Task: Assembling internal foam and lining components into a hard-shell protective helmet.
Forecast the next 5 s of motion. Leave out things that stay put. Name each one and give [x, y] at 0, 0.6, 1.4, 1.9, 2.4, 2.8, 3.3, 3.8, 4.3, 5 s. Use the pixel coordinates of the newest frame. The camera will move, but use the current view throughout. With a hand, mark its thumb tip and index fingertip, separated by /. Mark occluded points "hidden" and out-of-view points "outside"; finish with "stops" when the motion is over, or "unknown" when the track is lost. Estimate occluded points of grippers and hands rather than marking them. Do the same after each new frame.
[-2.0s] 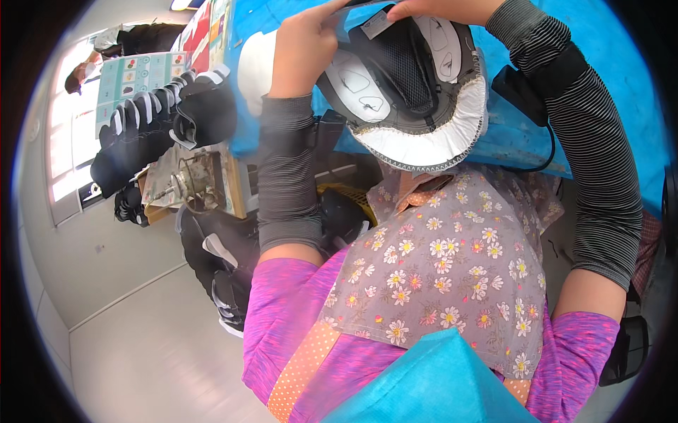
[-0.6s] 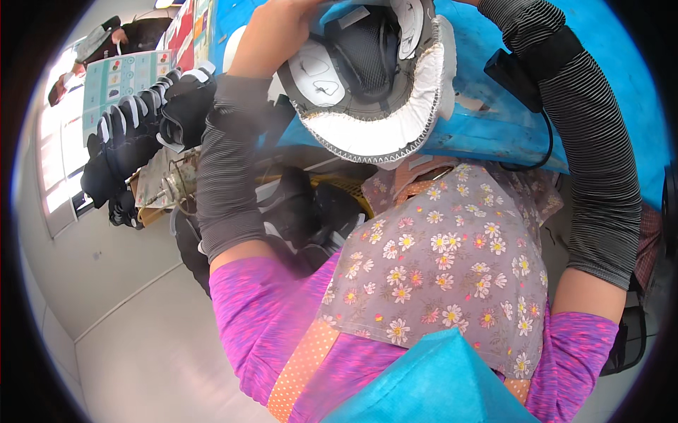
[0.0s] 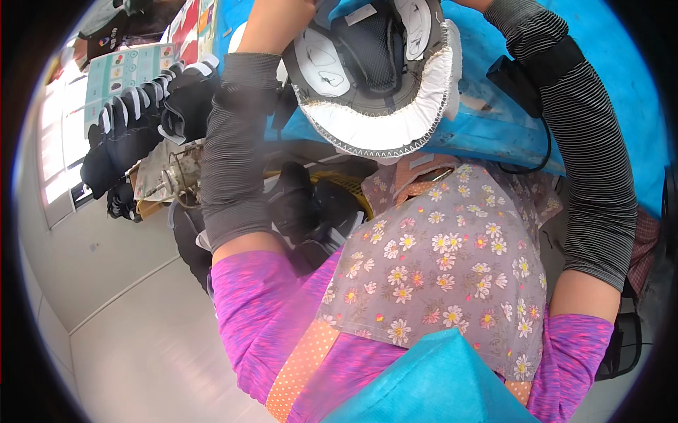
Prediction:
black shoe upper with white toe lining: [373, 72] [365, 69] [371, 68] [367, 62] [365, 61] [368, 63] [371, 68] [412, 80] [448, 132] [379, 173]
white curved stiffener insert: [345, 1] outside [340, 4] [358, 3] [352, 1] [337, 1] [310, 13] [345, 25] [400, 82] [360, 78]
left hand: outside outside outside [329, 5]/outside [323, 2]/outside outside [303, 3]/outside [327, 38]/[334, 27] [351, 95]/[371, 75] [329, 90]/[349, 63]
right hand: outside outside outside outside [378, 1]/outside outside outside outside [429, 32]/[393, 35] [382, 96]/[362, 64]

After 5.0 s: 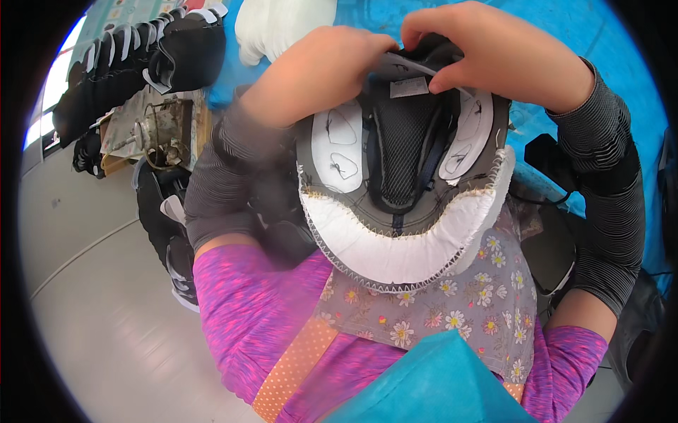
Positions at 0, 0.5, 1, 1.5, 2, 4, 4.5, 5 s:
black shoe upper with white toe lining: [403, 164] [399, 160] [396, 163] [395, 163] [399, 163] [432, 123] [504, 107] [530, 135]
white curved stiffener insert: [408, 66] [409, 60] [398, 56] [400, 54] [413, 52] [444, 22] outside [522, 18]
left hand: [361, 67]/[391, 47] [400, 57]/[397, 36] [382, 47]/[370, 38] [385, 42]/[371, 33] [394, 46]/[391, 33] [387, 25]/[367, 29] [487, 7]/[464, 2] outside
right hand: [443, 93]/[424, 55] [436, 68]/[419, 39] [427, 62]/[425, 36] [437, 50]/[442, 41] [447, 60]/[455, 40] [498, 45]/[509, 48] [549, 31]/[562, 44] [543, 40]/[542, 54]

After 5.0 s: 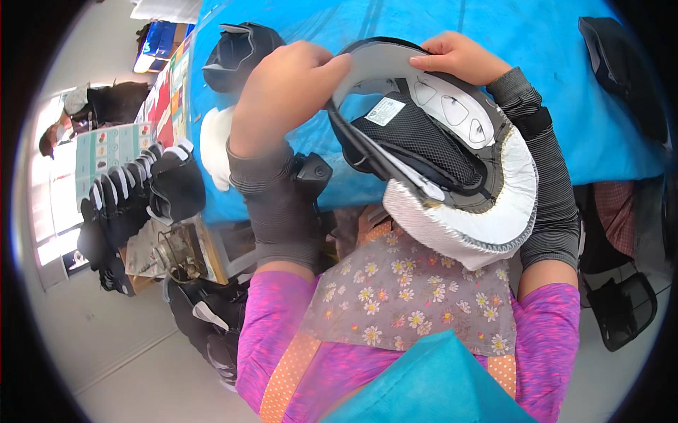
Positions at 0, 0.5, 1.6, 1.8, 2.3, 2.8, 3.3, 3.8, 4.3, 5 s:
black shoe upper with white toe lining: [434, 153] [437, 166] [386, 152] [388, 159] [390, 169] [373, 198] [379, 190] [385, 189] [386, 189] [391, 176]
white curved stiffener insert: [379, 63] [386, 74] [328, 65] [340, 83] [349, 87] [340, 106] [353, 93] [357, 96] [356, 94] [356, 79]
left hand: [347, 65]/[330, 73] [345, 45]/[354, 51] [319, 86]/[310, 64] [305, 89]/[314, 82] [313, 94]/[322, 85] [316, 99]/[329, 87] [312, 101]/[327, 82] [313, 99]/[332, 81] [326, 92]/[340, 77] [333, 86]/[332, 73]
right hand: [409, 65]/[422, 73] [419, 77]/[427, 76] [390, 96]/[416, 109] [379, 99]/[395, 120] [385, 102]/[392, 121] [375, 142]/[383, 162] [377, 125]/[385, 138] [385, 107]/[394, 120] [383, 105]/[404, 111] [388, 90]/[407, 96]

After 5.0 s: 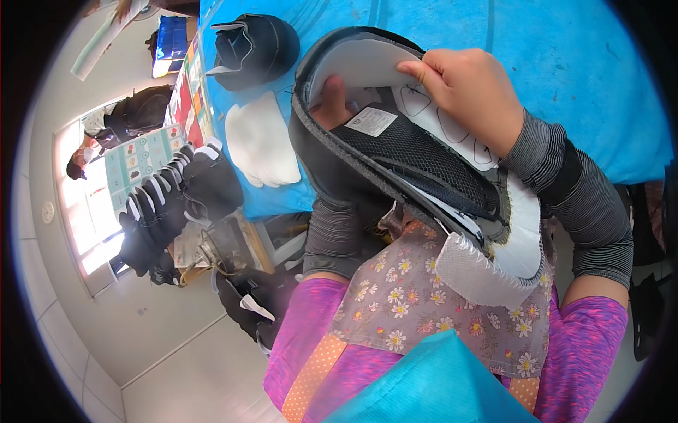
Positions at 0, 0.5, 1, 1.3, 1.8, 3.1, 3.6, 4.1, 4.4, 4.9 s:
black shoe upper with white toe lining: [415, 169] [420, 184] [405, 196] [397, 169] [340, 160] [356, 163] [385, 184] [386, 187] [397, 181] [348, 163]
white curved stiffener insert: [362, 63] [367, 70] [364, 73] [404, 85] [397, 82] [383, 64] [358, 66] [355, 67] [360, 69] [389, 77]
left hand: [333, 80]/[334, 62] [323, 77]/[326, 59] [345, 76]/[348, 60] [361, 76]/[354, 61] [351, 65]/[344, 52] [312, 69]/[333, 54] [306, 72]/[313, 61] [319, 70]/[328, 60] [319, 80]/[331, 65] [332, 75]/[342, 60]
right hand: [400, 71]/[425, 74] [399, 84]/[414, 69] [397, 83]/[407, 76] [397, 73]/[408, 72] [400, 70]/[406, 68] [406, 90]/[401, 61] [417, 87]/[414, 77] [414, 92]/[431, 90] [407, 82]/[434, 84] [405, 79]/[425, 85]

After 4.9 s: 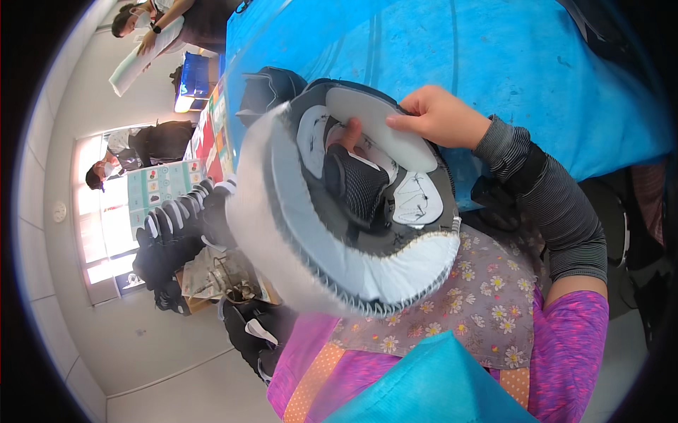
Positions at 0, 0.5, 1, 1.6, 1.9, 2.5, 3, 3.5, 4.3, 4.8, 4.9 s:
black shoe upper with white toe lining: [347, 196] [323, 203] [293, 166] [262, 148] [271, 127] [369, 52] [173, 264] [188, 237] [222, 221] [230, 215] [233, 214]
white curved stiffener insert: [379, 125] [403, 166] [379, 132] [367, 126] [369, 109] hidden hidden hidden hidden hidden hidden
left hand: [335, 124]/[344, 112] [330, 124]/[338, 112] [318, 130]/[325, 117] [359, 130]/[360, 119] [358, 149]/[348, 131] [388, 124]/[335, 95] [191, 239]/[180, 255] [204, 225]/[198, 250] [197, 210]/[195, 214] [218, 198]/[209, 199] [218, 198]/[210, 200]
right hand: [390, 125]/[408, 130] [383, 110]/[404, 122] [411, 124]/[380, 128] [377, 165]/[377, 154] [379, 144]/[376, 135] [402, 110]/[385, 95] [388, 149]/[379, 143] [410, 159]/[406, 159] [403, 174]/[400, 173] stops

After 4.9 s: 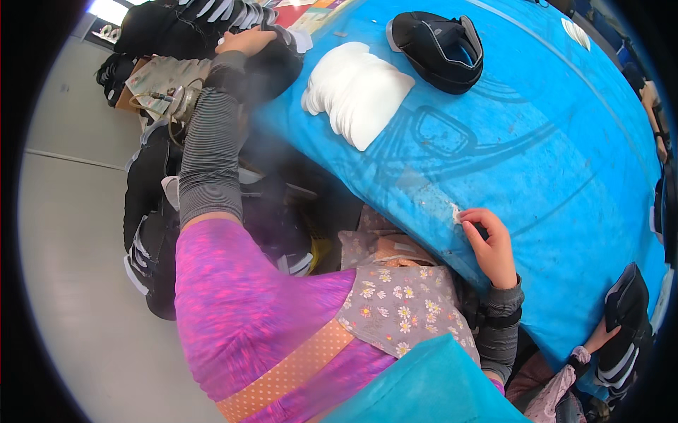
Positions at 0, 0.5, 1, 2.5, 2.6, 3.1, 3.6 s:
black shoe upper with white toe lining: [269, 63] [244, 61] [255, 59] stops
black shoe upper with white toe lining: [436, 51] [436, 51] [457, 53] [539, 176] [524, 202] [533, 246] [533, 246]
white curved stiffener insert: hidden hidden hidden [418, 129] [417, 128] [436, 144] [511, 232]
left hand: [272, 35]/[259, 28] [265, 31]/[256, 30] [424, 36]/[439, 25] [416, 148]/[410, 117] [414, 152]/[405, 118] [429, 180]/[421, 141] [467, 228]/[500, 202]
right hand: [468, 225]/[467, 221] [467, 223]/[466, 218] [467, 221]/[465, 215] [555, 252]/[562, 225] [556, 254]/[561, 233] [578, 286]/[592, 270] [524, 281]/[524, 258]

